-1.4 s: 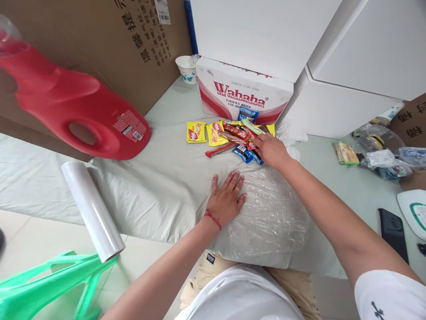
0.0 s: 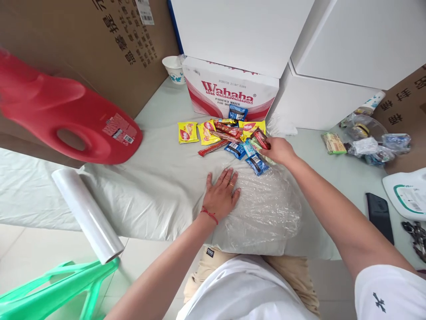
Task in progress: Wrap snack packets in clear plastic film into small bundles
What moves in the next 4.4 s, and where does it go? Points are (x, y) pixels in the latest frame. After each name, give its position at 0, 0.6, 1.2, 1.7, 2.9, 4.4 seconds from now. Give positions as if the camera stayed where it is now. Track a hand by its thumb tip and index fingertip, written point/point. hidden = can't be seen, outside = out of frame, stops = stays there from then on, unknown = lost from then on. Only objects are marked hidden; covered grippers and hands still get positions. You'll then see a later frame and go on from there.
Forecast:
red and green snack packets: (262, 149) (258, 203) (259, 196) (265, 194) (275, 208) (275, 208)
left hand: (239, 188)/(239, 173) (237, 186)/(239, 173) (236, 185)/(238, 171) (237, 186)/(239, 172) (229, 191)/(232, 176) (227, 187)/(225, 188)
right hand: (261, 151)/(266, 148) (261, 201)/(257, 197) (259, 200)/(252, 188) (265, 200)/(263, 190) (240, 236)/(247, 216) (300, 213)/(295, 211)

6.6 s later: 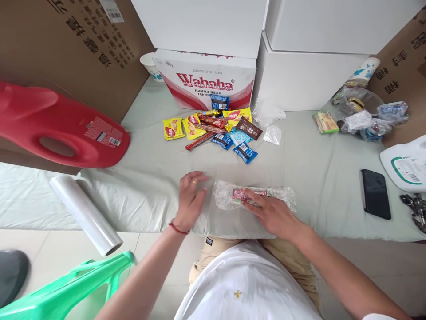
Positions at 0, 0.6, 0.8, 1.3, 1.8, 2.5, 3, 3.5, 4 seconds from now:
clear plastic film sheet: (254, 196) (257, 196) (259, 197) (258, 195) (265, 196) (259, 187) (255, 188) (258, 187) (253, 195)
red and green snack packets: (248, 195) (251, 195) (245, 197) (259, 196) (261, 196) (257, 187) (255, 188) (258, 188) (253, 197)
left hand: (206, 189)/(209, 184) (222, 190)/(221, 190) (223, 192)/(220, 193) (245, 195)/(252, 187) (249, 194)/(250, 188) (249, 193)/(249, 190) (251, 188)/(246, 185) (250, 184)/(245, 186) (244, 186)/(247, 198)
right hand: (262, 211)/(242, 203) (291, 218)/(284, 211) (253, 204)/(246, 196) (272, 191)/(265, 185) (282, 188)/(282, 189) (256, 194)/(250, 190) (249, 214)/(245, 195) (269, 193)/(267, 184) (258, 191)/(257, 198)

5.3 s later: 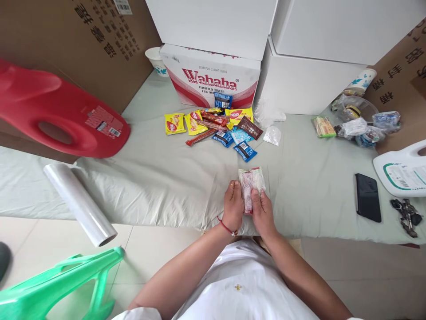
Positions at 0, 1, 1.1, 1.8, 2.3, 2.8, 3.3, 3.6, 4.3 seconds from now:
clear plastic film sheet: (251, 187) (256, 179) (259, 183) (399, 118) (374, 119) stops
red and green snack packets: (250, 187) (256, 179) (259, 183) (399, 118) (374, 119) stops
clear plastic film sheet: hidden hidden hidden hidden hidden (284, 116) (256, 157) (261, 162) (251, 157)
left hand: (236, 180)/(241, 192) (246, 181)/(249, 192) (251, 185)/(254, 194) (180, 202)/(175, 206) (222, 169)/(216, 164) (245, 165)/(243, 163) (257, 161)/(254, 153) (252, 155)/(250, 165) (244, 148)/(243, 159)
right hand: (254, 189)/(246, 189) (253, 196)/(258, 179) (253, 198)/(257, 183) (375, 130)/(402, 130) (292, 126)/(290, 124) (287, 121)/(292, 121) (259, 158)/(262, 159) (274, 153)/(277, 156) (283, 109)/(288, 111)

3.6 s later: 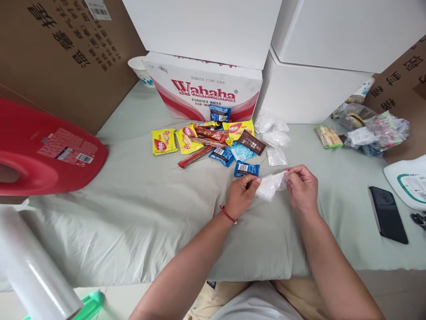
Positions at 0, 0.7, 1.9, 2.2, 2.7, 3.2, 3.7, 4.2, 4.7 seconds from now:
clear plastic film sheet: (271, 185) (260, 180) (265, 179) (257, 183) (252, 177) (263, 180) (263, 183) (265, 194) (268, 184)
left hand: (261, 178)/(258, 188) (252, 172)/(250, 182) (255, 176)/(251, 176) (247, 169)/(243, 175) (247, 170)/(248, 178) (256, 180)/(249, 182) (242, 177)/(240, 174) (249, 186)/(245, 185) (245, 176)/(235, 172)
right hand: (285, 173)/(289, 175) (291, 122)/(296, 124) (287, 177)/(289, 183) (280, 178)/(284, 179) (262, 190)/(260, 191) (278, 179)/(279, 179) (296, 170)/(285, 177) (301, 169)/(284, 176) (292, 177)/(290, 178)

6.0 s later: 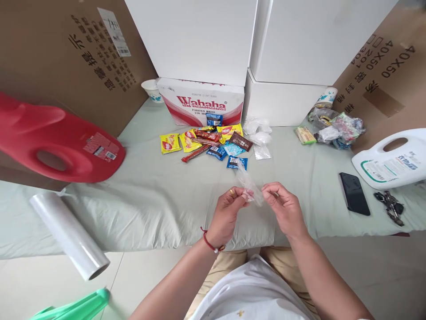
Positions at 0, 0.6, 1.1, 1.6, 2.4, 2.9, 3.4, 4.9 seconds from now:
clear plastic film sheet: (249, 185) (248, 212) (242, 203) (242, 203) (242, 203) (254, 217) (264, 212) (232, 188)
left hand: (250, 194)/(249, 195) (216, 197)/(211, 202) (210, 213)/(221, 212) (215, 242)/(224, 231) (203, 232)/(206, 234) (229, 226)/(230, 225) (244, 218)/(243, 214) (193, 191)/(193, 174)
right hand: (264, 193)/(262, 197) (278, 182)/(279, 186) (288, 188)/(285, 185) (232, 221)/(231, 223) (229, 223)/(227, 229) (240, 221)/(242, 227) (246, 221)/(240, 222) (256, 180)/(260, 184)

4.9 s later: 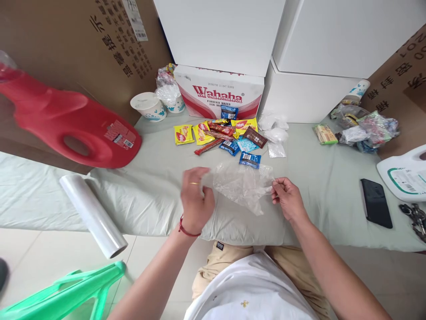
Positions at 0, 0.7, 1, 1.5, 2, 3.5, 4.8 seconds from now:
clear plastic film sheet: (243, 185) (256, 187) (259, 185) (253, 188) (257, 180) (265, 190) (270, 201)
left hand: (207, 186)/(208, 169) (235, 186)/(237, 183) (235, 188)/(234, 185) (224, 190)/(226, 194) (220, 194)/(226, 197) (237, 190)/(242, 187) (249, 186)/(255, 183)
right hand: (271, 181)/(274, 185) (277, 179)/(280, 183) (278, 177)/(283, 179) (280, 174)/(286, 177) (291, 167)/(295, 172) (279, 218)/(276, 220) (224, 236)/(215, 231)

